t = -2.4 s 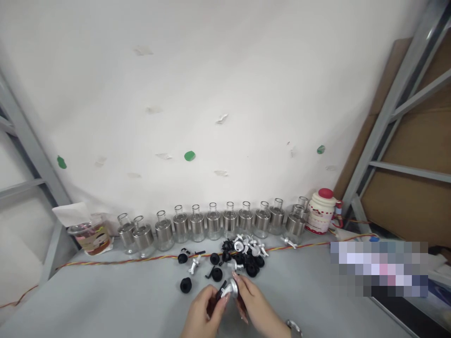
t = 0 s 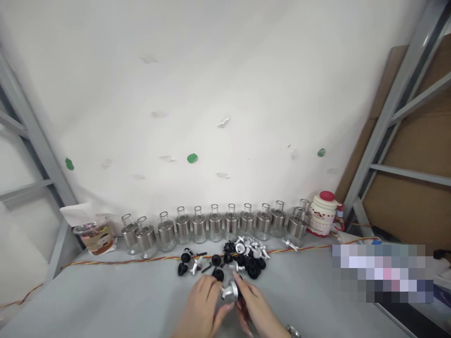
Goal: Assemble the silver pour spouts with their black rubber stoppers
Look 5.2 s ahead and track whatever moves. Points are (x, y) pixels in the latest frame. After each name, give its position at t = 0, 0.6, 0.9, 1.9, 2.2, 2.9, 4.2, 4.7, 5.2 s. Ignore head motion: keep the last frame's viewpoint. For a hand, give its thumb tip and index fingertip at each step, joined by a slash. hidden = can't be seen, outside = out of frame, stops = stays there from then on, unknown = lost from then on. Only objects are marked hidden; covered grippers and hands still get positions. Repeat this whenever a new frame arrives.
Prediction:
silver pour spout with black stopper: (231, 292) (231, 294) (230, 297) (230, 298) (230, 296) (231, 299) (206, 270) (204, 278) (204, 278)
black rubber stopper: (183, 269) (183, 269) (183, 269) (183, 269) (183, 269) (183, 269) (183, 269) (188, 274) (191, 278)
left hand: (224, 299)/(224, 284) (225, 300)/(223, 304) (224, 301)/(220, 308) (225, 309)/(225, 301) (226, 305)/(227, 304) (225, 297)/(224, 315) (209, 284)/(201, 271) (190, 273)/(184, 265) (188, 261)/(185, 247)
right hand: (235, 273)/(232, 299) (234, 276)/(233, 299) (235, 281)/(231, 302) (232, 277)/(233, 300) (232, 279)/(235, 297) (232, 285)/(230, 302) (248, 273)/(247, 269) (248, 272)/(243, 264) (244, 279)/(237, 276)

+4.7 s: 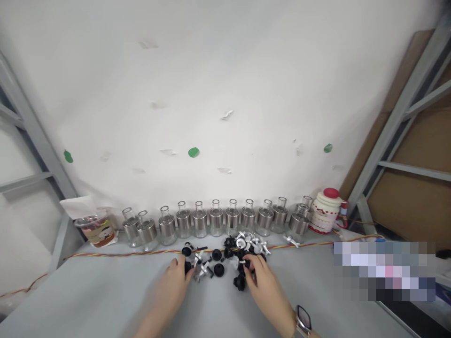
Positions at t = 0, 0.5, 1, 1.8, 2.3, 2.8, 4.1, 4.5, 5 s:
silver pour spout with black stopper: (187, 251) (186, 251) (192, 254) (217, 299) (191, 274) (220, 301) (229, 301) (229, 296) (226, 302)
black rubber stopper: (240, 282) (240, 282) (237, 282) (227, 291) (223, 281) stops
left hand: (190, 266)/(185, 258) (188, 255)/(186, 241) (188, 250)/(192, 244) (222, 276)/(219, 287) (196, 257)/(202, 273) (228, 308)/(228, 297) (235, 314)/(231, 292) (224, 297)/(228, 295) (220, 290)/(221, 301)
right hand: (249, 267)/(244, 259) (244, 274)/(238, 270) (241, 279)/(233, 268) (228, 296)/(229, 302) (243, 269)/(241, 277) (227, 300)/(222, 293) (231, 279)/(232, 298) (232, 280)/(233, 296) (229, 294)/(229, 308)

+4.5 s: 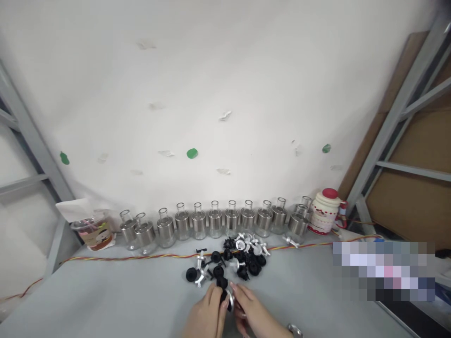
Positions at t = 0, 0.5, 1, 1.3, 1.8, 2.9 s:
silver pour spout with black stopper: (228, 300) (226, 306) (226, 313) (226, 309) (230, 318) (226, 307)
left hand: (223, 300)/(228, 299) (219, 294)/(221, 305) (222, 296)/(227, 306) (220, 292)/(226, 303) (223, 304)/(225, 312) (222, 298)/(221, 299)
right hand: (232, 283)/(232, 299) (229, 298)/(229, 312) (231, 331)/(234, 328) (226, 324)/(233, 333) (231, 333)/outside (226, 319)/(232, 333)

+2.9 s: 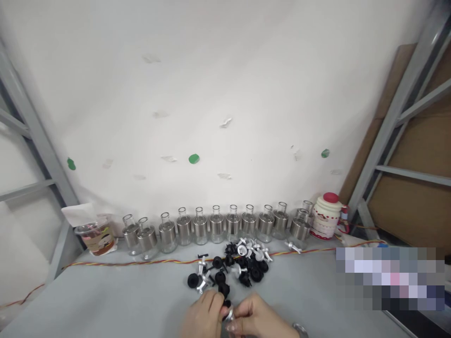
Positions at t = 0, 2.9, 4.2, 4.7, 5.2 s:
silver pour spout with black stopper: (228, 314) (221, 299) (194, 272) stops
black rubber stopper: (224, 290) hidden hidden (225, 294) (222, 311)
silver pour spout: hidden hidden (226, 292) (207, 277) (214, 289)
right hand: (228, 327)/outside (230, 296)/(230, 305) (231, 301)/(225, 298) (230, 306)/(220, 291) (223, 305)/(226, 302)

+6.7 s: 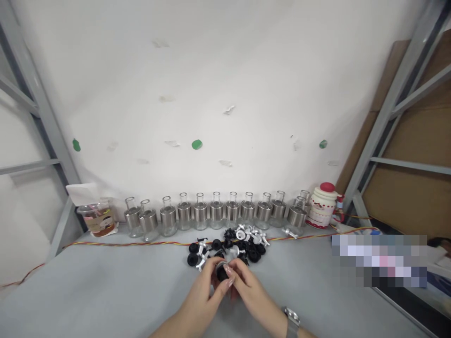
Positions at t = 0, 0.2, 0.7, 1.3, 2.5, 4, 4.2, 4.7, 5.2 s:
black rubber stopper: (222, 274) (222, 278) (224, 276) (225, 283) (227, 276) (234, 284) (234, 292) (239, 281) (234, 278)
silver pour spout: (221, 268) (223, 269) (224, 269) hidden (226, 269) (225, 285) (226, 296) (233, 284) (227, 278)
left hand: (228, 279)/(227, 263) (227, 278)/(229, 271) (220, 266)/(227, 274) (223, 270)/(226, 278) (232, 286)/(229, 268) (233, 303)/(229, 307) (232, 308)/(231, 319) (230, 287)/(231, 295) (222, 268)/(221, 292)
right hand: (228, 268)/(226, 275) (227, 270)/(230, 284) (225, 277)/(225, 285) (227, 276)/(228, 285) (229, 267)/(227, 276) (232, 291)/(237, 294) (231, 295)/(237, 299) (233, 257)/(236, 281) (234, 269)/(230, 282)

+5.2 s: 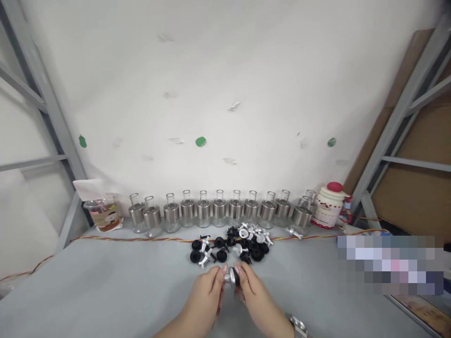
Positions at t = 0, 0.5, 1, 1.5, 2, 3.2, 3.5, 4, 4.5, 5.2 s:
black rubber stopper: (237, 276) (236, 271) (239, 279) (234, 279) (232, 273) (233, 288) (230, 283) (231, 281) (229, 275) (244, 272)
silver pour spout: (230, 276) (228, 270) (230, 280) (231, 271) (228, 267) hidden hidden hidden hidden (236, 267)
left hand: (225, 265)/(224, 289) (223, 265)/(223, 282) (224, 260)/(224, 290) (229, 269)/(231, 278) (229, 269)/(235, 273) (232, 272)/(230, 281) (230, 267)/(228, 277) (226, 265)/(230, 278) (225, 264)/(227, 277) (213, 259)/(214, 245)
right hand: (237, 267)/(233, 279) (239, 260)/(236, 274) (240, 274)/(239, 285) (236, 269)/(238, 280) (240, 256)/(239, 267) (233, 274)/(228, 288) (231, 269)/(219, 275) (232, 265)/(223, 282) (237, 260)/(226, 299) (238, 254)/(233, 272)

